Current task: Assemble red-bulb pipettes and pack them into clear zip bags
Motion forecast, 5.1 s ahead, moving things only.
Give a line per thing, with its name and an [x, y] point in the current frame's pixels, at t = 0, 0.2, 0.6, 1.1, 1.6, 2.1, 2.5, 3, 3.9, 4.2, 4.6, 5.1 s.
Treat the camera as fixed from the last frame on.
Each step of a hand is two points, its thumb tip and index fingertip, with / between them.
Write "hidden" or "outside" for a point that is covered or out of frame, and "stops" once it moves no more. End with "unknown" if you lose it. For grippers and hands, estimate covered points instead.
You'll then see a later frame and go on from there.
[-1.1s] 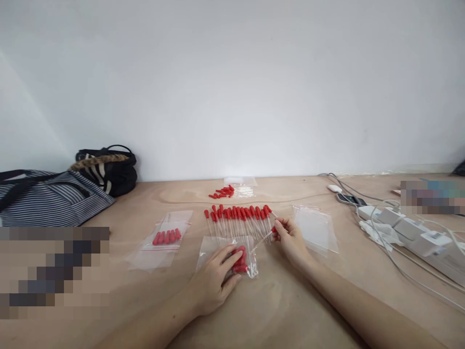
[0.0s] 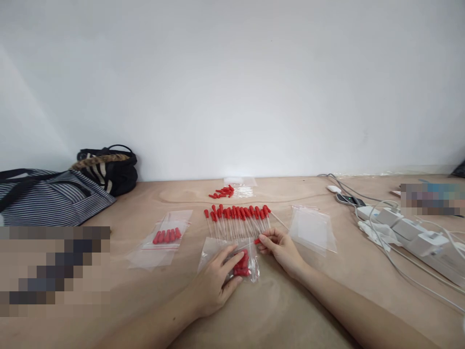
clear zip bag: [229, 256] [228, 255] [228, 255] [229, 258] [231, 257] [233, 261] [236, 258] [247, 247] [245, 239] stops
red-bulb pipette: [252, 245] [248, 247] [241, 250] hidden hidden hidden hidden hidden hidden hidden hidden hidden
left hand: [238, 277]/[245, 253] [237, 277]/[245, 254] [237, 278]/[246, 256] [239, 282]/[250, 259] [240, 283]/[252, 260] [239, 283]/[252, 263] [237, 278]/[248, 258] [221, 244]/[210, 236] [238, 233]/[234, 224] [232, 246]/[232, 238] [235, 262]/[240, 262] [239, 272]/[239, 260]
right hand: [259, 236]/[263, 237] [255, 244]/[253, 243] [248, 248]/[251, 244] [243, 254]/[250, 246] [247, 256]/[256, 249] [248, 254]/[251, 252] [252, 253]/[260, 249] [265, 233]/[272, 233] [262, 259]/[258, 255] [263, 265]/[256, 256] [263, 256]/[257, 258] [261, 252]/[261, 256]

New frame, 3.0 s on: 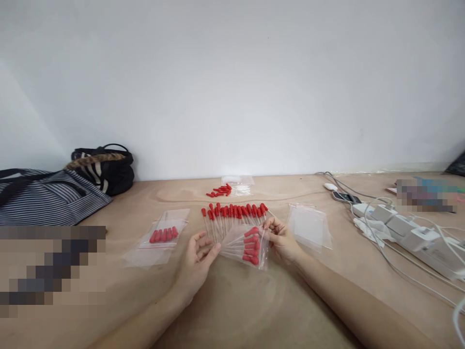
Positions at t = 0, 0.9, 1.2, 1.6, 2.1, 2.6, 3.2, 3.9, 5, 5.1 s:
clear zip bag: [243, 245] [242, 237] stops
left hand: [217, 242]/[207, 235] [235, 232]/[231, 223] [229, 244]/[229, 237] [231, 260]/[236, 260] [236, 270]/[235, 258] [225, 256]/[234, 251] [229, 254]/[235, 257] [231, 254]/[238, 254] [227, 253]/[235, 251] [227, 254]/[235, 252]
right hand: [261, 231]/[268, 231] [259, 257]/[254, 253] [260, 263]/[253, 254] [259, 254]/[253, 256] [257, 250]/[258, 253] [257, 251]/[256, 253] [254, 251]/[255, 253] [250, 251]/[248, 254] [241, 251]/[239, 251] [240, 252]/[238, 250]

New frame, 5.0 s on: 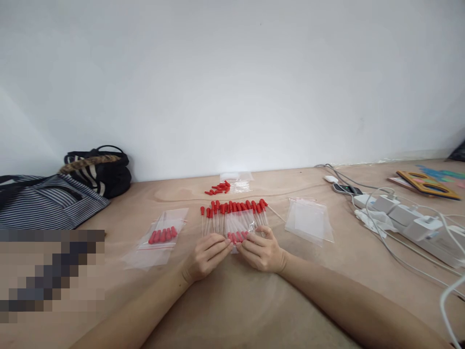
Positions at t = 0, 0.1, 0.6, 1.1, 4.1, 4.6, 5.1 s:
clear zip bag: [240, 232] [240, 232] [238, 231] [239, 229] [169, 229] stops
clear zip bag: hidden hidden hidden hidden hidden [126, 203] [217, 251]
right hand: [241, 248]/[239, 248] [240, 249]/[237, 248] [253, 244]/[251, 243] [251, 243]/[250, 244] [257, 245]/[253, 246] [257, 245]/[253, 246] [261, 237]/[252, 228]

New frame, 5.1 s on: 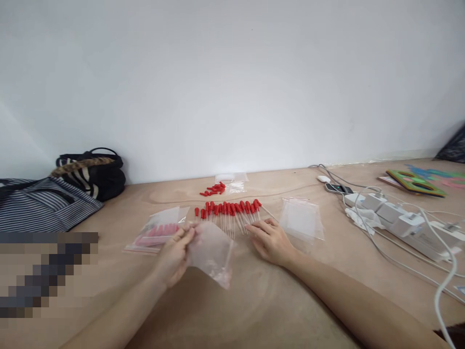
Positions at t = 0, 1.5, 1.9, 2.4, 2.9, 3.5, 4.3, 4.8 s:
clear zip bag: [211, 252] [220, 269] [220, 270] [220, 268] stops
red-bulb pipette: [259, 211] [266, 226] [265, 233] [254, 251] [245, 266] [230, 270] [225, 270] [225, 271]
left hand: [195, 231]/[197, 223] [254, 293]/[245, 244] [252, 294]/[246, 246] [250, 288]/[245, 245] [238, 292]/[239, 257] [237, 290]/[242, 259] [230, 283]/[237, 258] [231, 284]/[239, 259]
right hand: [254, 237]/[245, 229] [266, 220]/[272, 202] [264, 225]/[268, 212] [257, 243]/[252, 235] [258, 260]/[252, 258] [239, 266]/[246, 258] [252, 229]/[255, 229] [250, 205]/[253, 207]

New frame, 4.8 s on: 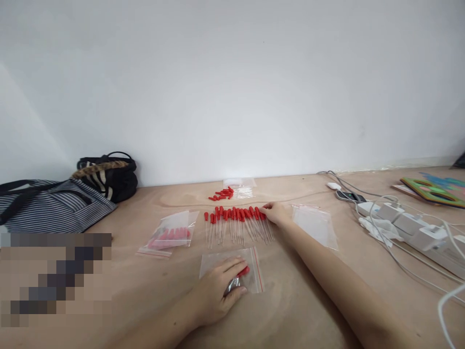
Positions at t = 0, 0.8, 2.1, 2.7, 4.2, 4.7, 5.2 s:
clear zip bag: [232, 270] [233, 270] [232, 268] [231, 268] [236, 253] stops
red-bulb pipette: [267, 218] [273, 245] [255, 273] [242, 273] hidden hidden hidden
red-bulb pipette: hidden [270, 223] [270, 223] [270, 223] [279, 217] [271, 234] [261, 243]
left hand: [243, 290]/[251, 265] [243, 289]/[250, 263] [244, 288]/[250, 259] [245, 285]/[250, 256] [239, 268]/[249, 248] stops
right hand: [259, 210]/[262, 212] [278, 223]/[280, 228] [260, 273]/[259, 270] [249, 268]/[252, 269] [282, 201]/[279, 198] [281, 217]/[279, 216] [270, 228]/[271, 229]

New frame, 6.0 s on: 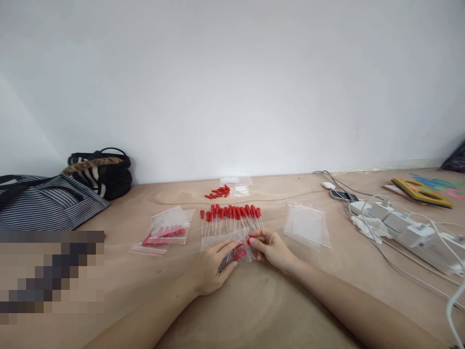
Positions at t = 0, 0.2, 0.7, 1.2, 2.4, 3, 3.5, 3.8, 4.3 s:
clear zip bag: [228, 250] [228, 250] [228, 249] [228, 250] [232, 255] [231, 255] [233, 257] [233, 259] [234, 262]
red-bulb pipette: hidden hidden [256, 219] [256, 217] [268, 225] [244, 242] [239, 249] hidden hidden
left hand: [234, 263]/[242, 243] [233, 263]/[241, 243] [233, 262]/[241, 247] [226, 268]/[235, 253] [229, 272]/[237, 253] [228, 275]/[238, 250] [229, 275]/[237, 250] [228, 276]/[239, 254] [229, 276]/[234, 244]
right hand: [249, 240]/[249, 239] [243, 247]/[241, 252] [248, 237]/[250, 240] [249, 212]/[254, 210] [269, 218]/[276, 218] [250, 237]/[249, 237] [242, 248]/[239, 240] [244, 254]/[251, 246] [247, 249]/[247, 246]

